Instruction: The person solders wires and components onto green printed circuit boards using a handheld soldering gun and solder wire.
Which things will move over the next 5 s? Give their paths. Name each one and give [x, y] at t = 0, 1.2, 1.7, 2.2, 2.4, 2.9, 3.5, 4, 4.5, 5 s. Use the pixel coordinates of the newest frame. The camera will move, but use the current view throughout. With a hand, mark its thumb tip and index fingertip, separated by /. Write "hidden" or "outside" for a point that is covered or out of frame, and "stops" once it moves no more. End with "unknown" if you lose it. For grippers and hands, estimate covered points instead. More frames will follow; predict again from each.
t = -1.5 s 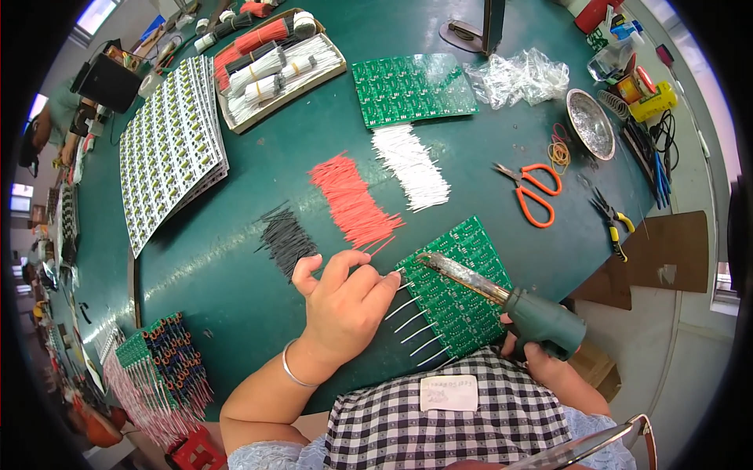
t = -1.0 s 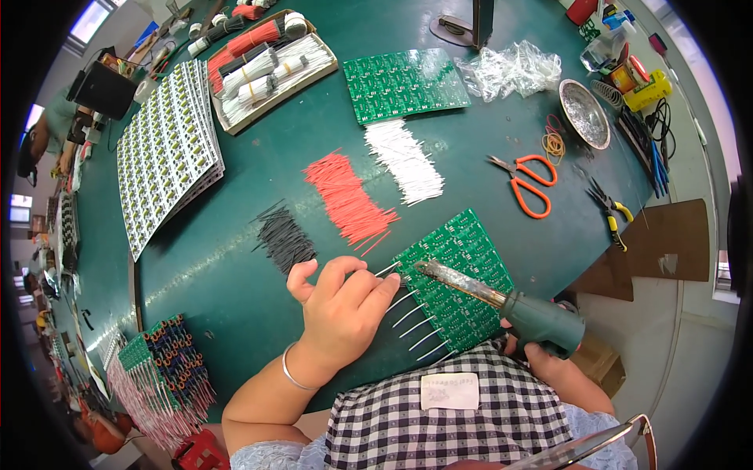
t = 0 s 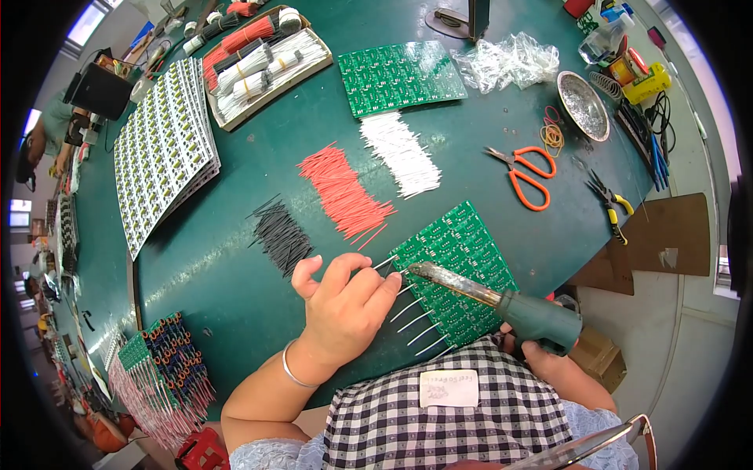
green soldering gun: [526, 315] [526, 325] [528, 325] [541, 327] [545, 331] [532, 337] [529, 336] [529, 337] [545, 330] [564, 318]
left hand: [386, 283]/[392, 285] [395, 295]/[402, 298] [394, 296]/[403, 297] [394, 298]/[401, 295] [399, 303]/[407, 300] [402, 305]/[409, 309] stops
right hand: [513, 346]/[506, 323] [514, 355]/[513, 330] [515, 350]/[510, 331] [533, 358]/[521, 325] [532, 358]/[526, 334] [520, 363]/[517, 343] [517, 364]/[519, 331] [516, 364]/[514, 344] [532, 361]/[525, 323] [546, 356]/[551, 309]

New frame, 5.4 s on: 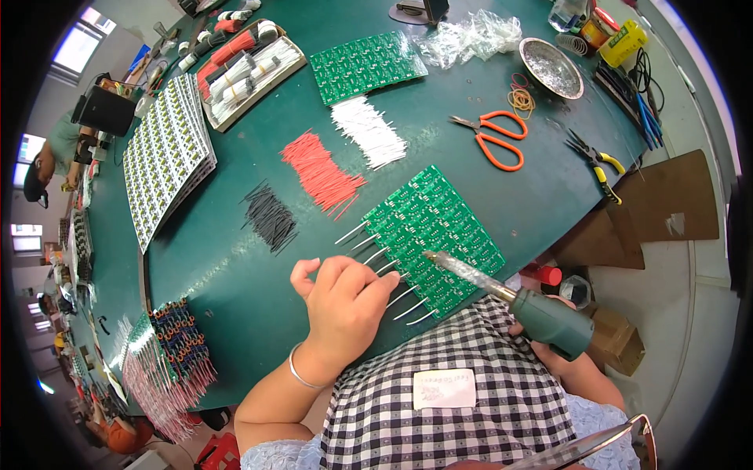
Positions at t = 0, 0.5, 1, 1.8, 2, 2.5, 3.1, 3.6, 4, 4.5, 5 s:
green soldering gun: [540, 316] [527, 318] [524, 315] [537, 319] [539, 321] [540, 324] [530, 324] [542, 323] [531, 326] [533, 325] [547, 323]
left hand: [382, 282]/[392, 279] [390, 289]/[397, 284] [390, 289]/[400, 286] [390, 289]/[399, 286] [390, 289]/[399, 285] [400, 300]/[407, 297] stops
right hand: [522, 344]/[521, 315] [513, 344]/[510, 321] [513, 340]/[513, 314] [522, 340]/[516, 317] [523, 344]/[518, 327] [519, 350]/[519, 330] [518, 348]/[518, 325] [519, 346]/[517, 329] [517, 346]/[517, 325] [517, 347]/[517, 326] [525, 344]/[522, 329]

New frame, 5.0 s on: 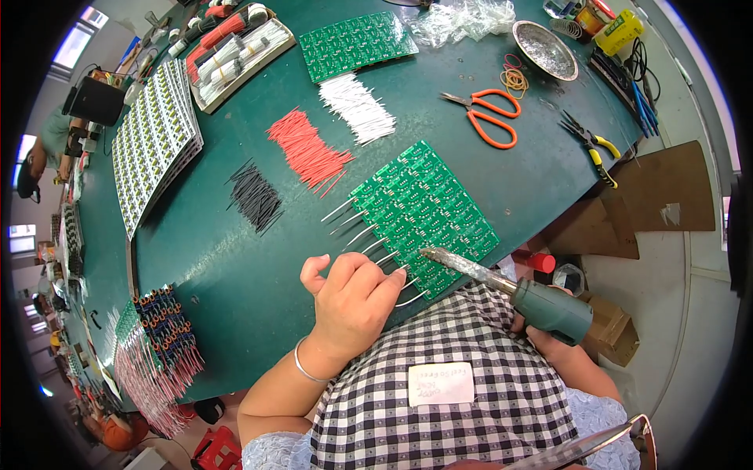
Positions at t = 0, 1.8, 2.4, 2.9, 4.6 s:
left hand: [389, 279]/[398, 279] [397, 292]/[408, 291] [400, 290]/[408, 291] [400, 295]/[411, 293] [404, 301]/[415, 304]
right hand: [520, 327]/[516, 312] [519, 337]/[520, 316] [526, 337]/[526, 314] [533, 343]/[533, 319] [534, 336]/[534, 308]

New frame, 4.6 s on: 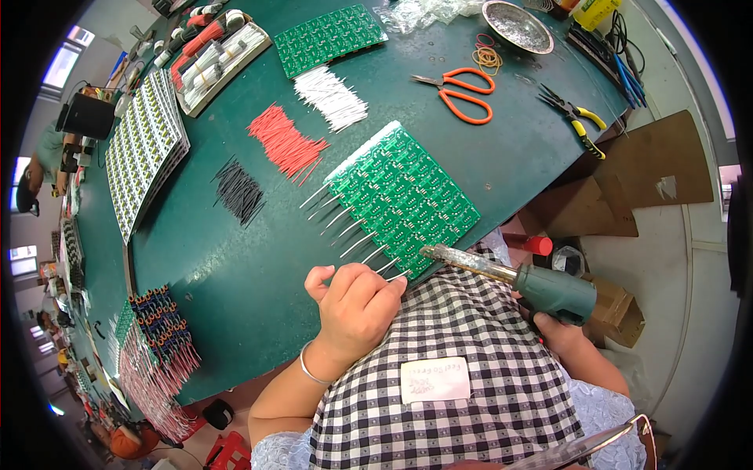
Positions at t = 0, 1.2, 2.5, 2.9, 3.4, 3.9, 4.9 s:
green soldering gun: [546, 290] [554, 279] [573, 257] [578, 228] [577, 212] [573, 191] [563, 167]
right hand: [529, 317]/[528, 288] [540, 309]/[536, 269] [560, 283]/[554, 243] [570, 255]/[559, 229] [569, 237]/[557, 216] [564, 217]/[549, 193] [557, 192]/[543, 173]

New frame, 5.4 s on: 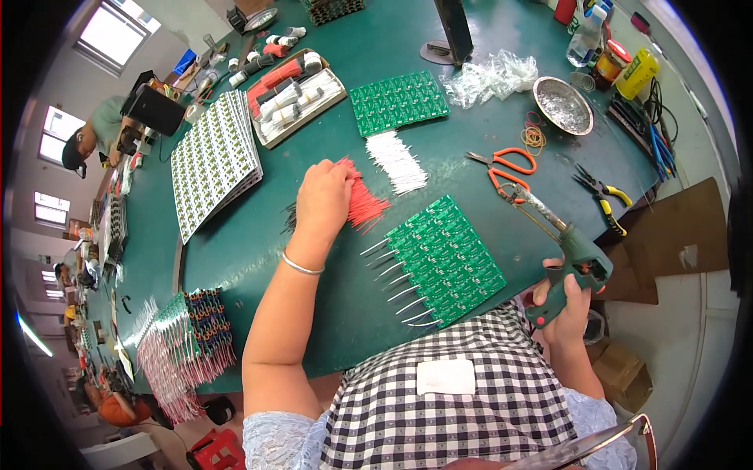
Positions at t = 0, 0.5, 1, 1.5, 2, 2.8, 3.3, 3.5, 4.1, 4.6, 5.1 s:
green soldering gun: [580, 254] [579, 256] [575, 254] [574, 249] [509, 277] [555, 228] [554, 234] [542, 239] [498, 277] stops
small bunch of red wires: hidden hidden [351, 174] [361, 199] [457, 294] [362, 189] [384, 203] [401, 226] [457, 302] [459, 300] [463, 304]
left hand: [350, 181]/[347, 177] [346, 179]/[346, 179] [347, 176]/[350, 169] [355, 200]/[359, 201] [451, 292]/[460, 305] [358, 198]/[363, 191] [373, 207]/[381, 198] [423, 279]/[440, 269] [458, 307]/[468, 306] stops
right hand: [570, 274]/[565, 253] [568, 276]/[563, 256] [566, 276]/[560, 255] [566, 272]/[557, 253] [496, 319]/[484, 272] [553, 267]/[532, 229] [550, 267]/[532, 235] [542, 273]/[520, 242] [490, 313]/[479, 286] [494, 320]/[482, 290] [493, 318]/[487, 291]

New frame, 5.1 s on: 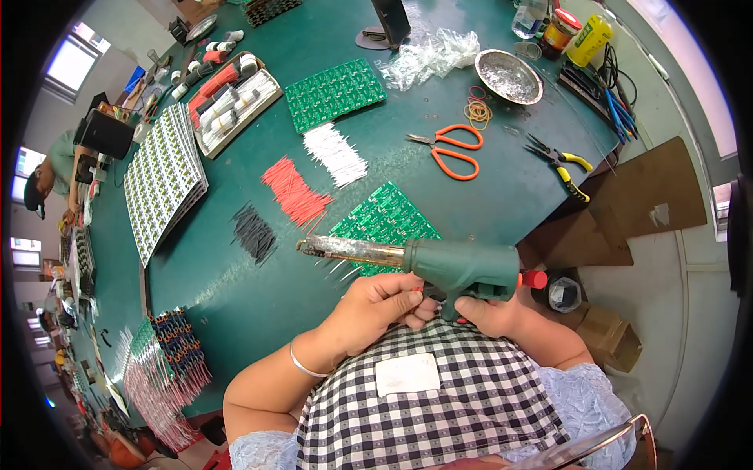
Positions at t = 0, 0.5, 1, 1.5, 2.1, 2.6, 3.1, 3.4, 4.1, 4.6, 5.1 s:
green soldering gun: [451, 264] [442, 261] [444, 264] [450, 260] [453, 253] [464, 252] [444, 260] [462, 236] [465, 244] [464, 228] [492, 223]
small bunch of red wires: [418, 293] [417, 292] [417, 293] [412, 283] [408, 264] [423, 276] [421, 282] [418, 272] [416, 270] [397, 270] [333, 254]
left hand: [416, 292]/[429, 295] [414, 293]/[420, 291] [418, 294]/[428, 288] [409, 274]/[421, 275] [415, 271]/[428, 272] [422, 283]/[432, 284] [421, 281]/[430, 279] [421, 284]/[430, 283] [414, 275]/[423, 275] [398, 275]/[409, 274] [323, 260]/[327, 252]
right hand: [451, 304]/[440, 276] [446, 301]/[436, 271] [448, 302]/[438, 270] [420, 302]/[440, 249] [429, 293]/[455, 246] [452, 289]/[436, 265] [444, 298]/[431, 266] [450, 275]/[438, 245] [449, 283]/[440, 253] [456, 272]/[439, 224] [493, 256]/[476, 226]

